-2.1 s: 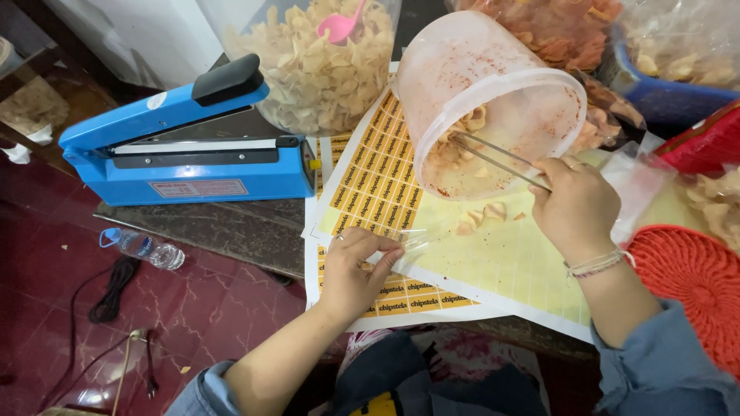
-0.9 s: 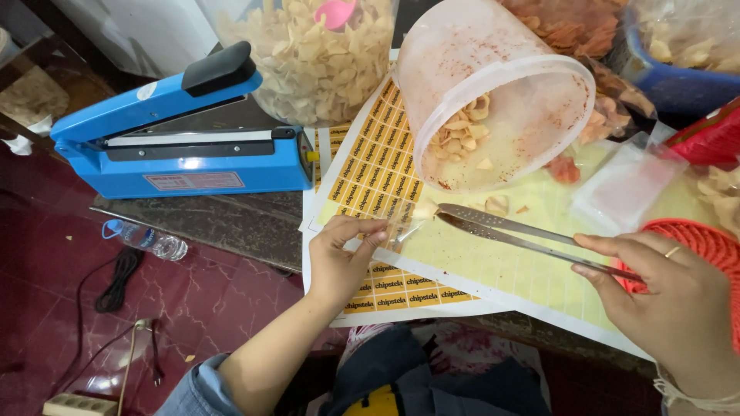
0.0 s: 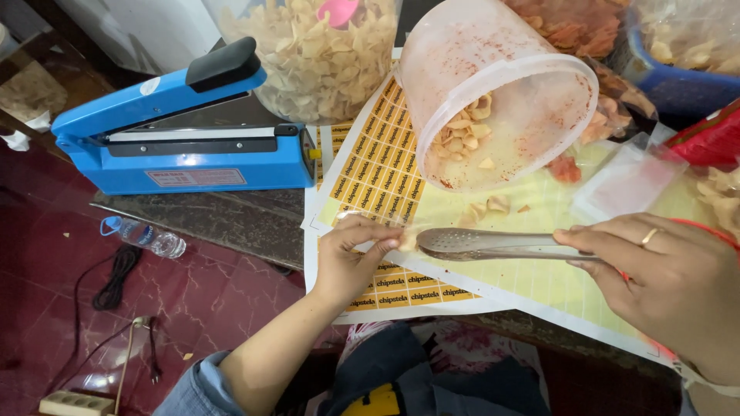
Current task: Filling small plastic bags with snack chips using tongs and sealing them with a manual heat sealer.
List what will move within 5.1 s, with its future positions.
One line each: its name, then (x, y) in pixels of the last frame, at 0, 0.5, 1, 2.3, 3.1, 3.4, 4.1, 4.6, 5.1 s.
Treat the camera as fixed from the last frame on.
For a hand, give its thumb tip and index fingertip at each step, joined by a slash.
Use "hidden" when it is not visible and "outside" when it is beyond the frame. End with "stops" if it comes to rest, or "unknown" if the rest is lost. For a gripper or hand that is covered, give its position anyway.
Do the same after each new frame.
metal tongs: (526, 246) (507, 244) (581, 183) (515, 140) (532, 176) (538, 180) (551, 181) (549, 229) (533, 235)
right hand: (578, 256)/(560, 236) (560, 245)/(538, 233) (623, 201)/(627, 169) (564, 159)/(534, 137) (562, 200)/(561, 170) (583, 202)/(573, 179) (589, 205)/(591, 181) (579, 262)/(587, 232) (563, 267)/(568, 235)

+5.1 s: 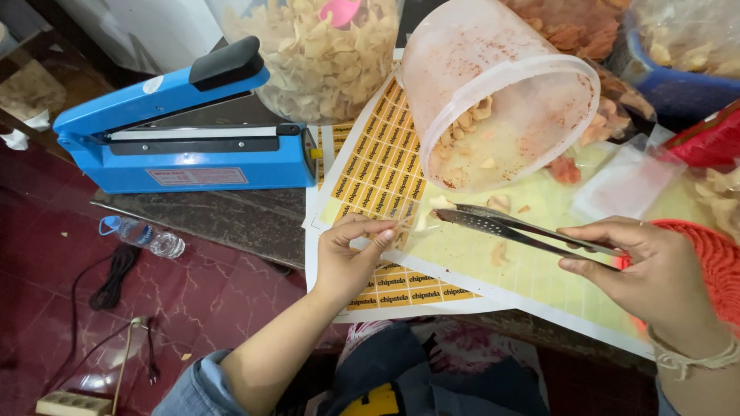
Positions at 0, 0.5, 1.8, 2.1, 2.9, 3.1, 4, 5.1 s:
metal tongs: (532, 235) (523, 239) (491, 234) (496, 233) (490, 233) (513, 223) hidden (527, 132)
small clear plastic bag: (397, 231) (399, 237) (400, 244) (403, 244) (408, 257) (409, 257) (424, 232) (440, 234)
left hand: (393, 234)/(394, 222) (396, 237)/(398, 229) (408, 256)/(409, 236) (399, 261)/(392, 207) (404, 271)/(399, 258) (402, 274)/(401, 262) (391, 262)/(393, 235) (426, 255)/(416, 221)
right hand: (562, 266)/(567, 235) (555, 269)/(553, 235) (537, 234)/(506, 219) (559, 230)/(523, 219) (543, 218)/(513, 209) (610, 209)/(532, 196) unknown

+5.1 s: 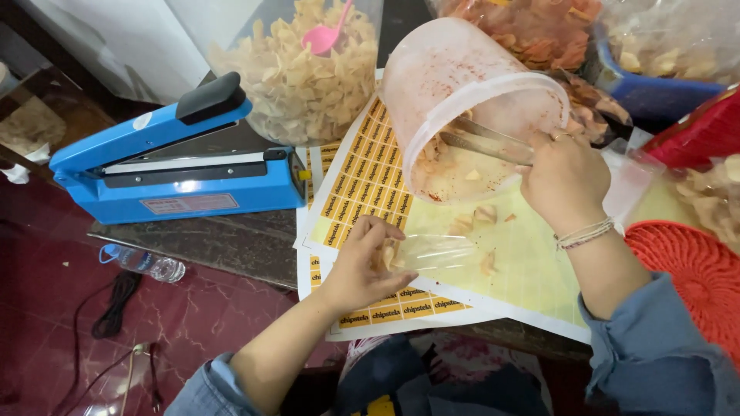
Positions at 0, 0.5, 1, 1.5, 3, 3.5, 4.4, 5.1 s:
metal tongs: (506, 147) (510, 161) (524, 173) (501, 172) (503, 178) (489, 187) (489, 179) (509, 203)
small clear plastic bag: (425, 252) (423, 251) (427, 249) (429, 252) (417, 194) (407, 239) (412, 256) (403, 239)
translucent plastic tub with seasoned chips: (474, 109) (474, 109) (474, 109) (474, 109) (474, 114) (463, 128) (457, 124) (457, 124)
left hand: (414, 274)/(402, 241) (412, 271)/(398, 238) (414, 266)/(401, 234) (417, 267)/(404, 234) (409, 219)/(408, 199) (398, 259)/(391, 236) (392, 276)/(382, 254) (391, 268)/(375, 236)
right hand: (537, 170)/(526, 143) (536, 181)/(540, 158) (554, 198)/(563, 162) (530, 198)/(531, 168) (522, 216)/(541, 179) (517, 217)/(523, 190) (520, 203)/(518, 178) (533, 225)/(542, 201)

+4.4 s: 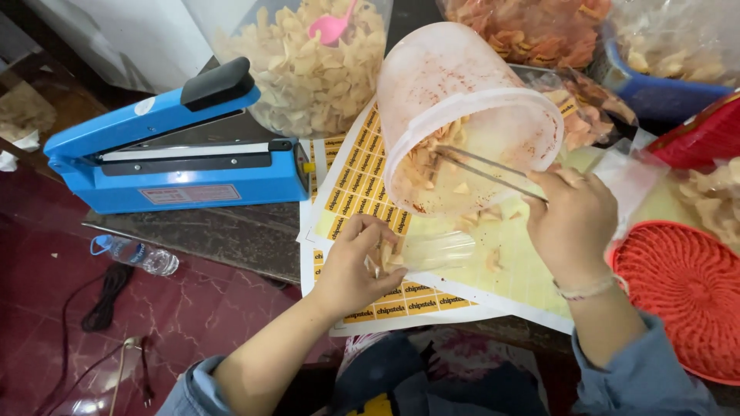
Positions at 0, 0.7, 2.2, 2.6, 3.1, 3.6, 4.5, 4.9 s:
metal tongs: (499, 174) (520, 199) (558, 189) (500, 196) (483, 162) (478, 161) (503, 199) (503, 199)
small clear plastic bag: (422, 251) (412, 233) (399, 233) (401, 226) (395, 229) (396, 231) (405, 224) (375, 218)
left hand: (401, 271)/(392, 248) (399, 262)/(384, 230) (401, 257)/(372, 233) (399, 255)/(373, 231) (401, 257)/(373, 233) (399, 259)/(374, 228) (395, 251)/(374, 225) (387, 236)/(380, 221)
right hand: (529, 199)/(529, 174) (544, 221)/(554, 198) (580, 218)/(589, 183) (529, 224)/(536, 185) (520, 190)/(509, 153) (505, 183)/(502, 157) (532, 218)/(537, 194) (536, 221)/(540, 194)

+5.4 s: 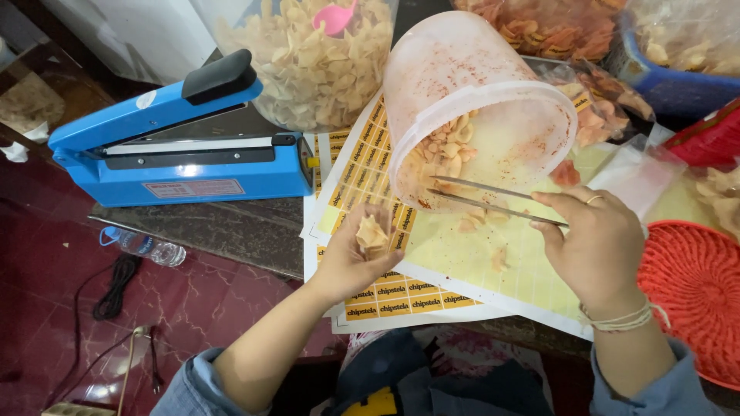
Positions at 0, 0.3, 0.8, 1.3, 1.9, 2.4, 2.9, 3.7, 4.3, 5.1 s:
metal tongs: (503, 200) (502, 198) (547, 219) (529, 243) (532, 240) (583, 213) (520, 199) (511, 180) (512, 183) (496, 167)
small clear plastic bag: (372, 230) (384, 226) (392, 217) (396, 227) (398, 226) stops
left hand: (399, 252)/(385, 229) (382, 243)/(379, 217) (372, 239)/(361, 213) (381, 242)/(371, 216) (373, 244)/(369, 212) (376, 242)/(369, 214) (372, 244)/(372, 215) stops
right hand: (538, 219)/(539, 194) (536, 214)/(541, 195) (572, 252)/(578, 225) (553, 270)/(547, 241) (563, 269)/(565, 238) (608, 243)/(618, 210) (557, 230)/(561, 195) (530, 215)/(548, 178) (531, 213)/(548, 176) (532, 195)/(523, 163)

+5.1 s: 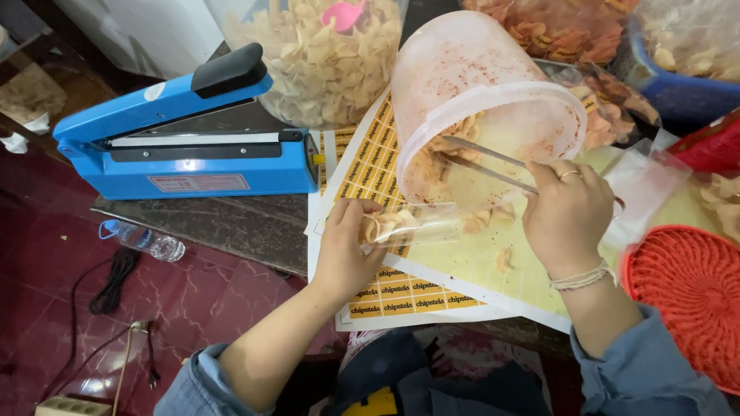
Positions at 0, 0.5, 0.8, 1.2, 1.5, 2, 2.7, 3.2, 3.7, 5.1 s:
metal tongs: (503, 168) (507, 178) (523, 187) (555, 196) (592, 217) (581, 223) (532, 242) (574, 234) (587, 209) (504, 204)
small clear plastic bag: (409, 224) (407, 222) (406, 218) (404, 208) (406, 210) (410, 224) (404, 243) (408, 237) (363, 207) (365, 195)
left hand: (376, 245)/(377, 213) (379, 243)/(376, 213) (388, 240)/(376, 216) (387, 234)/(370, 218) (390, 236)/(372, 219) (389, 246)/(381, 227) (396, 259)/(393, 238) (387, 252)/(381, 242) (395, 243)/(394, 227) (384, 217)/(378, 193)
right hand: (539, 197)/(530, 164) (540, 204)/(543, 176) (555, 209)/(562, 184) (600, 220)/(612, 190) (645, 242)/(644, 210) (651, 250)/(633, 211) (594, 247)/(572, 220) (652, 270)/(628, 216) (602, 251)/(632, 181) (511, 239)/(545, 194)

